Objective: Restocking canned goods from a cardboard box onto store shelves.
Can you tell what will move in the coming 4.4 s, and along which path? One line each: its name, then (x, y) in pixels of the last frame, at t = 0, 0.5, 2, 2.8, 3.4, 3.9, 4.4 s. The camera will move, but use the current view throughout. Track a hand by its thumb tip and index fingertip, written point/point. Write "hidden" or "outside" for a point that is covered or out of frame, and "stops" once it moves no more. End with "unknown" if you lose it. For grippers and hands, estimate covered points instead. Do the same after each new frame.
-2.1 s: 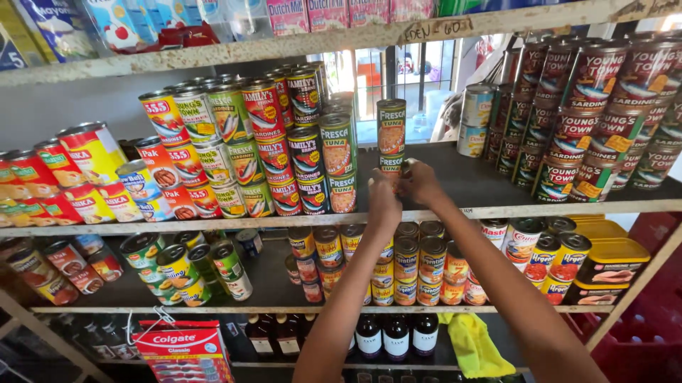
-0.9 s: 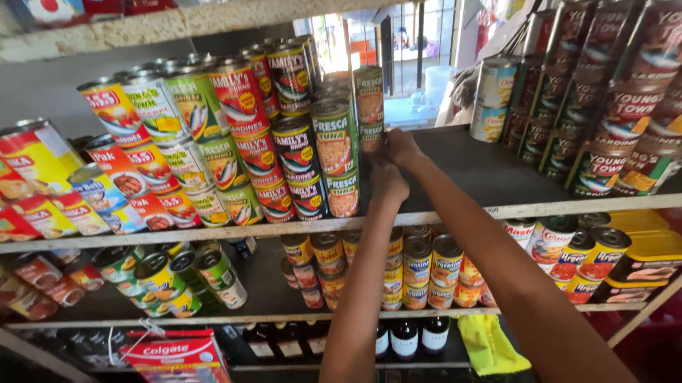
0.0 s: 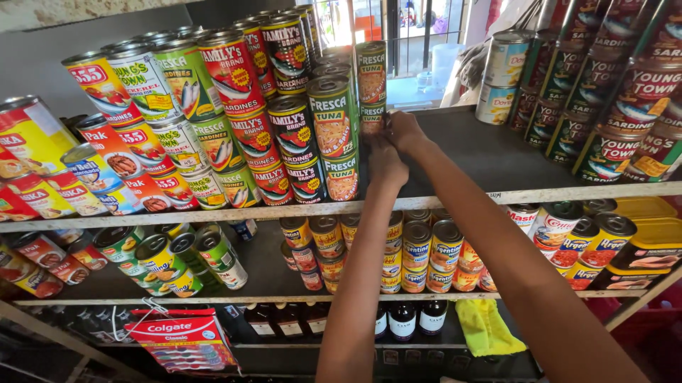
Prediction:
stack of two green Fresca tuna cans: (371, 89) (388, 121) stops
green Fresca tuna can: hidden hidden outside outside outside (454, 382) outside
left hand: (398, 161)/(379, 131) (433, 196)/(442, 173) outside outside outside outside outside
right hand: (383, 134)/(388, 125) (446, 175)/(434, 161) outside outside outside outside/(462, 366) outside/(451, 361)

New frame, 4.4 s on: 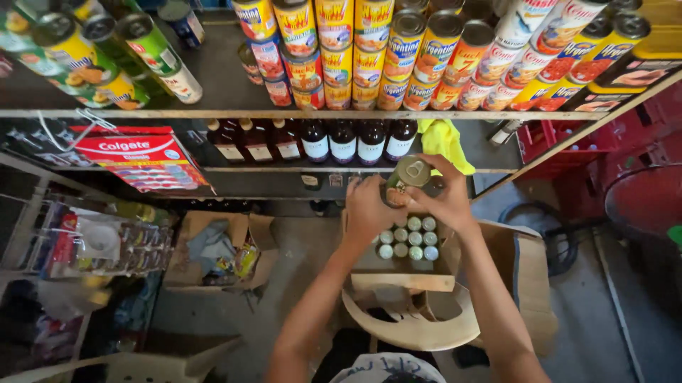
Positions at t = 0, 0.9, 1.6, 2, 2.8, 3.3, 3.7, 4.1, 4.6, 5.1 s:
green Fresca tuna can: (388, 198) outside outside outside outside outside outside outside outside outside
green Fresca tuna can: (407, 180) outside outside outside outside outside outside outside outside outside
left hand: (406, 208)/(386, 187) outside outside outside outside outside outside outside outside outside
right hand: (408, 191)/(417, 159) outside outside outside outside outside outside outside outside outside

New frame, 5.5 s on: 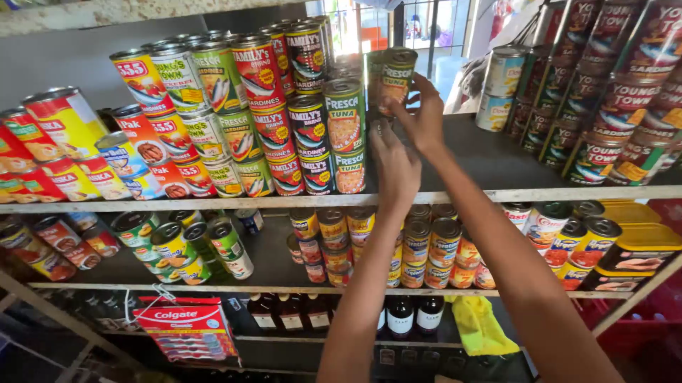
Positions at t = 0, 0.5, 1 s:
green Fresca tuna can: (395, 83) (385, 90) (382, 91)
right hand: (389, 103)/(410, 77) (382, 111)/(395, 90) (383, 116)/(397, 92)

